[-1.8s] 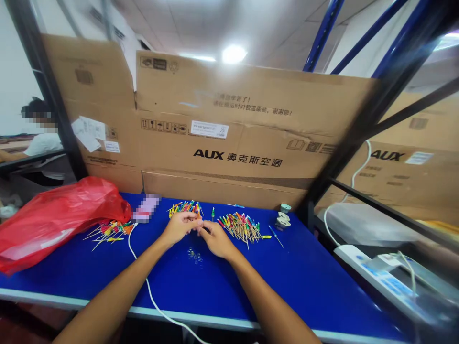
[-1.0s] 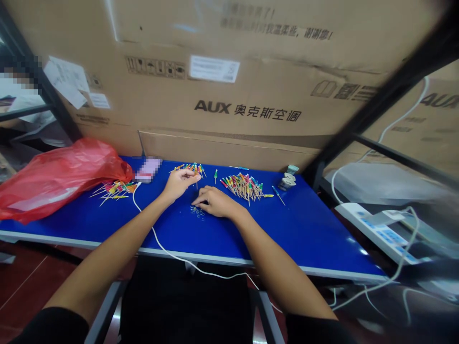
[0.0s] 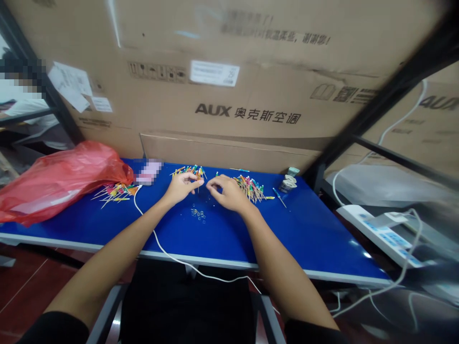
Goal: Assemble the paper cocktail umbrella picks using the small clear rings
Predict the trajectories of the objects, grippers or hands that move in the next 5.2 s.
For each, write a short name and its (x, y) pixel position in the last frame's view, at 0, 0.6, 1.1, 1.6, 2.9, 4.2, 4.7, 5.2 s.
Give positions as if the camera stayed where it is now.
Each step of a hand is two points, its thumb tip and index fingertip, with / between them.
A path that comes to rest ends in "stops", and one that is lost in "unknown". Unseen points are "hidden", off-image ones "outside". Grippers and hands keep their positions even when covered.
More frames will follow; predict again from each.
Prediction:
orange paper umbrella pick: (199, 182) (206, 187) (206, 187) (205, 185) (209, 176) hidden hidden hidden
left hand: (204, 181)/(200, 182) (209, 192)/(207, 190) (210, 192)/(208, 190) (209, 190)/(207, 189) (211, 188)/(207, 189) (191, 185)/(191, 182) (186, 183)/(186, 181) (185, 176)/(184, 179)
right hand: (210, 187)/(207, 190) (213, 178)/(210, 178) (214, 179)/(210, 178) (214, 178)/(210, 178) (207, 177)/(204, 181) (239, 175)/(237, 173) (237, 178)/(236, 180) (232, 169)/(231, 171)

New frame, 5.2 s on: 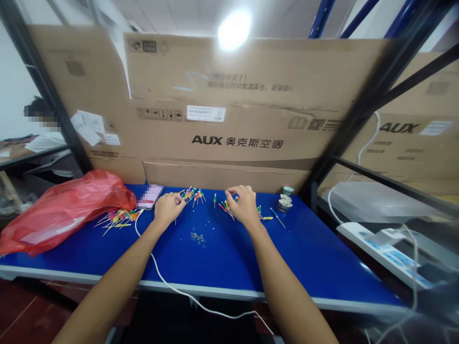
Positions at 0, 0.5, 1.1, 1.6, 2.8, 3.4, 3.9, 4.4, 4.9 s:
pink paper umbrella pick: (178, 202) (209, 195) (204, 201) (203, 202) (202, 200) (201, 199) (201, 197) (196, 193) (205, 200)
left hand: (184, 200)/(183, 202) (204, 209)/(202, 209) (203, 210)/(203, 209) (204, 211)/(202, 210) (203, 210)/(203, 208) (201, 207)/(202, 208) (200, 207)/(202, 205) (201, 203)/(203, 206) (205, 208)/(208, 209)
right hand: (227, 192)/(226, 194) (206, 199)/(205, 204) (208, 201)/(206, 204) (204, 204)/(204, 207) (209, 204)/(208, 207) (207, 202)/(207, 202) (212, 201)/(210, 203) (203, 201)/(199, 197) (205, 201)/(202, 198)

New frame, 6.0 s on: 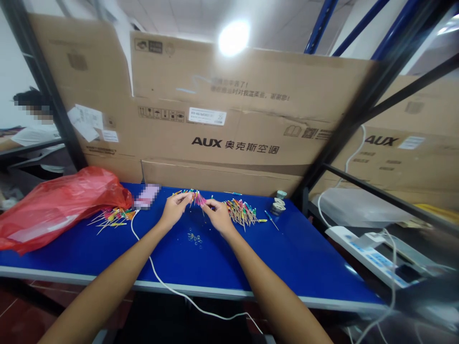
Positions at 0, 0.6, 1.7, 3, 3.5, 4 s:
left hand: (192, 195)/(195, 193) (200, 203)/(200, 202) (196, 199)/(190, 204) (201, 206)/(198, 209) (199, 204)/(196, 207) (204, 213)/(202, 214)
right hand: (201, 203)/(200, 207) (195, 214)/(194, 220) (200, 217)/(199, 220) (205, 205)/(200, 204) (198, 220)/(197, 221) (207, 201)/(204, 202)

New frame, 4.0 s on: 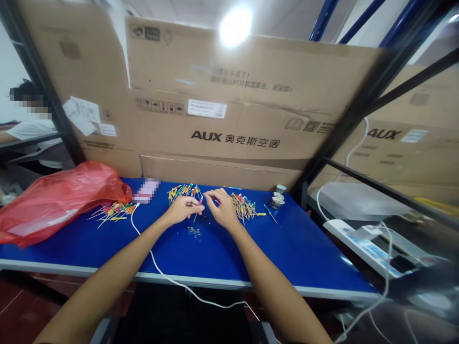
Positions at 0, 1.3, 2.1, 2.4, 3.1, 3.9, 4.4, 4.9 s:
pink paper umbrella pick: (200, 203) (200, 203) (198, 201) (206, 200) (204, 198) (201, 199) (218, 185) hidden
left hand: (204, 208)/(201, 208) (203, 208)/(199, 209) (203, 206)/(198, 205) (205, 207)/(207, 207) (204, 207)/(202, 209) (203, 206)/(200, 209) (195, 197)/(198, 198) (188, 203)/(186, 201)
right hand: (207, 195)/(204, 196) (202, 199)/(201, 200) (199, 200)/(198, 201) (209, 192)/(207, 194) (206, 193)/(202, 191) (202, 198)/(197, 199) (218, 188)/(215, 182) (229, 194)/(228, 196)

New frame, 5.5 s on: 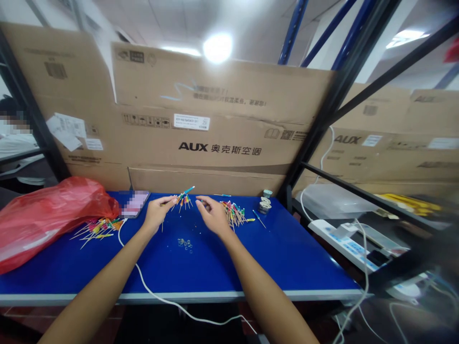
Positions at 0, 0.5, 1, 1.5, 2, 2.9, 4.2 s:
blue paper umbrella pick: (184, 194) (190, 201) (189, 205) (189, 205) (191, 202) (190, 203) (189, 205)
left hand: (177, 199)/(178, 197) (191, 219)/(191, 209) (191, 215)/(190, 213) (191, 215)/(191, 214) (189, 212)/(190, 211) (188, 211)/(190, 209) (192, 214)/(191, 221)
right hand: (197, 202)/(195, 199) (191, 205)/(191, 207) (192, 207)/(191, 211) (191, 209)/(192, 213) (197, 207)/(198, 211) (196, 208)/(196, 211) (191, 205)/(187, 208)

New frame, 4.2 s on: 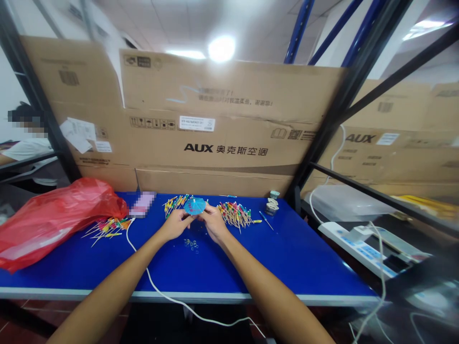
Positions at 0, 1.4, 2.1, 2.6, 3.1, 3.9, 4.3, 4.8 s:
small clear ring: hidden hidden hidden hidden hidden (189, 232) (194, 224) (198, 205)
left hand: (198, 214)/(197, 222) (189, 202)/(191, 200) (193, 207)/(192, 209) (189, 205)/(181, 209) (191, 206)/(183, 210) (192, 207)/(183, 210) (192, 209)/(185, 211) (198, 218)/(195, 217)
right hand: (197, 206)/(193, 208) (193, 213)/(194, 219) (190, 217)/(188, 222) (193, 229)/(190, 228) (188, 238)/(186, 241) (194, 232)/(191, 234) (196, 223)/(195, 225) (200, 207)/(198, 207)

